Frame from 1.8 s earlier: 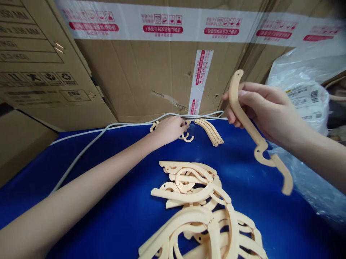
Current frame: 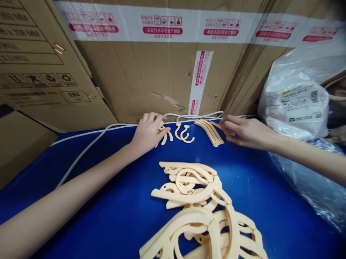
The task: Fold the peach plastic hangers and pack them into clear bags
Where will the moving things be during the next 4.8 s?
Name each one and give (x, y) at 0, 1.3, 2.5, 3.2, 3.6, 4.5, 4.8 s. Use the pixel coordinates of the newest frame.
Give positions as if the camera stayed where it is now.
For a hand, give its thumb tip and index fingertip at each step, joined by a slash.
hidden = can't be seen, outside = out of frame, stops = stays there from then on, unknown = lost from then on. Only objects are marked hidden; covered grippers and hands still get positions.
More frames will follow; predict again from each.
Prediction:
peach plastic hanger: (222, 129) (207, 126) (216, 132) stops
peach plastic hanger: (189, 217) (189, 217) (206, 190) (243, 146) (255, 142) (292, 147) (303, 143)
small peach hanger clip: hidden hidden hidden hidden (204, 169) (157, 133) (149, 137)
left hand: (168, 129)/(166, 122) (189, 149)/(189, 136) (193, 211)/(163, 195) (209, 120)/(205, 132) (198, 126)/(185, 152) (163, 121)/(156, 133) (154, 131)/(141, 137)
right hand: (226, 133)/(222, 133) (204, 145)/(197, 134) (193, 190)/(202, 186) (241, 129)/(256, 146) (235, 125)/(233, 125) (235, 105)/(222, 107) (248, 97)/(233, 97)

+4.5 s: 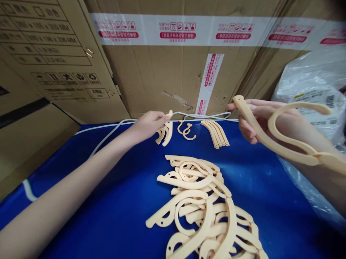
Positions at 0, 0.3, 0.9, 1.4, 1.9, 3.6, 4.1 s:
peach plastic hanger: (292, 147) (303, 145) (200, 111) (196, 121) (186, 124) (260, 139) (249, 136)
peach hanger hook: hidden hidden hidden hidden hidden (191, 126) (183, 128)
small peach hanger clip: (168, 128) (160, 132) (160, 129) stops
curved peach hanger arm: hidden hidden hidden hidden (234, 114) (226, 131) (226, 131)
left hand: (173, 119)/(166, 129) (164, 127)/(153, 132) (200, 129)/(209, 126) (205, 139)/(214, 132) (195, 118)/(193, 129) (192, 115)/(185, 129) (189, 122)/(184, 123)
right hand: (241, 107)/(229, 108) (254, 100)/(239, 99) (236, 116)/(245, 104) (224, 128)/(216, 122) (237, 118)/(235, 121) (237, 110)/(228, 121) (252, 100)/(246, 101)

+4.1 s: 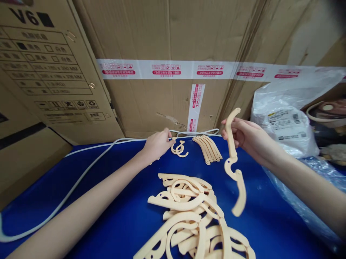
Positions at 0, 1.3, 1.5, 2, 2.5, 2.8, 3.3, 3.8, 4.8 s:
peach plastic hanger: (232, 153) (209, 146) (218, 145) (220, 138) (219, 147) (219, 147) (217, 147) (214, 145) (213, 146)
small peach hanger clip: hidden hidden (184, 136) (153, 143) (155, 144) (153, 148) (149, 153) stops
left hand: (179, 141)/(175, 141) (186, 146)/(189, 143) (181, 144)/(183, 144) (155, 137)/(152, 145) (168, 155)/(160, 140) (161, 154)/(162, 139) (205, 167)/(208, 154) (210, 167)/(213, 155) (210, 166)/(210, 154)
right hand: (227, 123)/(223, 124) (207, 141)/(215, 157) (209, 137)/(209, 147) (220, 139)/(220, 141) (223, 145)/(216, 147) (221, 146)/(213, 145) (215, 151)/(210, 145) (215, 159)/(211, 152) (215, 161)/(208, 152)

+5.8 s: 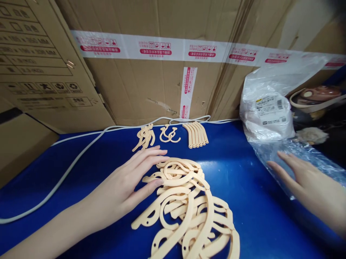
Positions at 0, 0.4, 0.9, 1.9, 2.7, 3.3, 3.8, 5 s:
peach plastic hanger: (190, 176) (190, 176) (190, 176) (188, 143) (215, 128) (221, 122) (154, 105) (149, 141)
small peach hanger clip: hidden hidden hidden hidden (134, 124) (132, 137) hidden (127, 133)
left hand: (159, 179)/(169, 161) (155, 178)/(166, 164) (151, 177)/(158, 155) (166, 120)/(161, 127) (140, 115)/(131, 123) (143, 125)/(136, 122) (164, 122)/(163, 117) (159, 130)/(156, 129)
right hand: (271, 165)/(273, 151) (254, 161)/(248, 146) (245, 154)/(233, 142) (170, 122)/(167, 115) (187, 97)/(181, 105) (194, 89)/(184, 89) (185, 102)/(194, 98) (174, 127)/(182, 137)

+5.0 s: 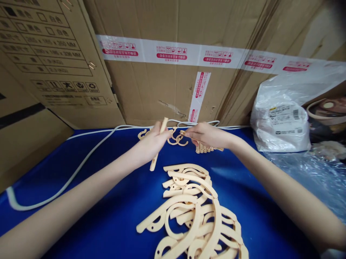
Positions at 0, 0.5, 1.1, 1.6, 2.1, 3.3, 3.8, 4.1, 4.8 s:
peach plastic hanger: (159, 142) (155, 140) (160, 146) (165, 149) (172, 141) (187, 118) (215, 123) (215, 124) (198, 102)
curved peach hanger arm: (203, 141) (219, 136) (212, 138) (214, 139) (216, 142) stops
left hand: (172, 133)/(169, 133) (169, 124)/(164, 131) (175, 134)/(168, 136) (181, 139)/(173, 141) (191, 132)/(173, 133) (175, 122)/(171, 135) (177, 127)/(174, 139) (180, 130)/(175, 140) (187, 112)/(187, 119)
right hand: (186, 131)/(192, 142) (211, 127)/(215, 127) (207, 133)/(209, 132) (209, 134)/(210, 130) (182, 127)/(185, 139) (192, 122)/(193, 120) (206, 106)/(201, 111) (205, 106)/(199, 110) (212, 104)/(213, 103)

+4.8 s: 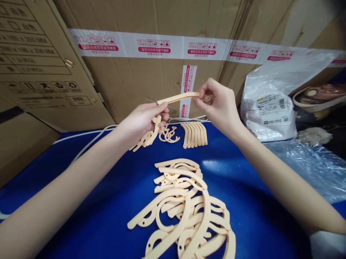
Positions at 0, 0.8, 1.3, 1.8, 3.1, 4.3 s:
peach plastic hanger: (181, 96) (198, 116) (216, 129) (209, 132) (198, 134) (198, 134)
peach plastic hanger: (181, 200) (181, 200) (181, 200) (181, 200) (183, 197) (226, 132)
small peach hanger clip: (155, 128) (148, 129) (130, 137) (139, 134) (124, 142) (124, 142)
left hand: (170, 107)/(169, 114) (156, 114)/(154, 127) (137, 130)/(129, 132) (144, 131)/(141, 134) (144, 196)/(141, 196) (143, 106)/(144, 116)
right hand: (194, 98)/(195, 96) (188, 102)/(186, 113) (215, 130)/(214, 130) (212, 137)/(210, 137) (163, 196)/(159, 186) (184, 105)/(179, 108)

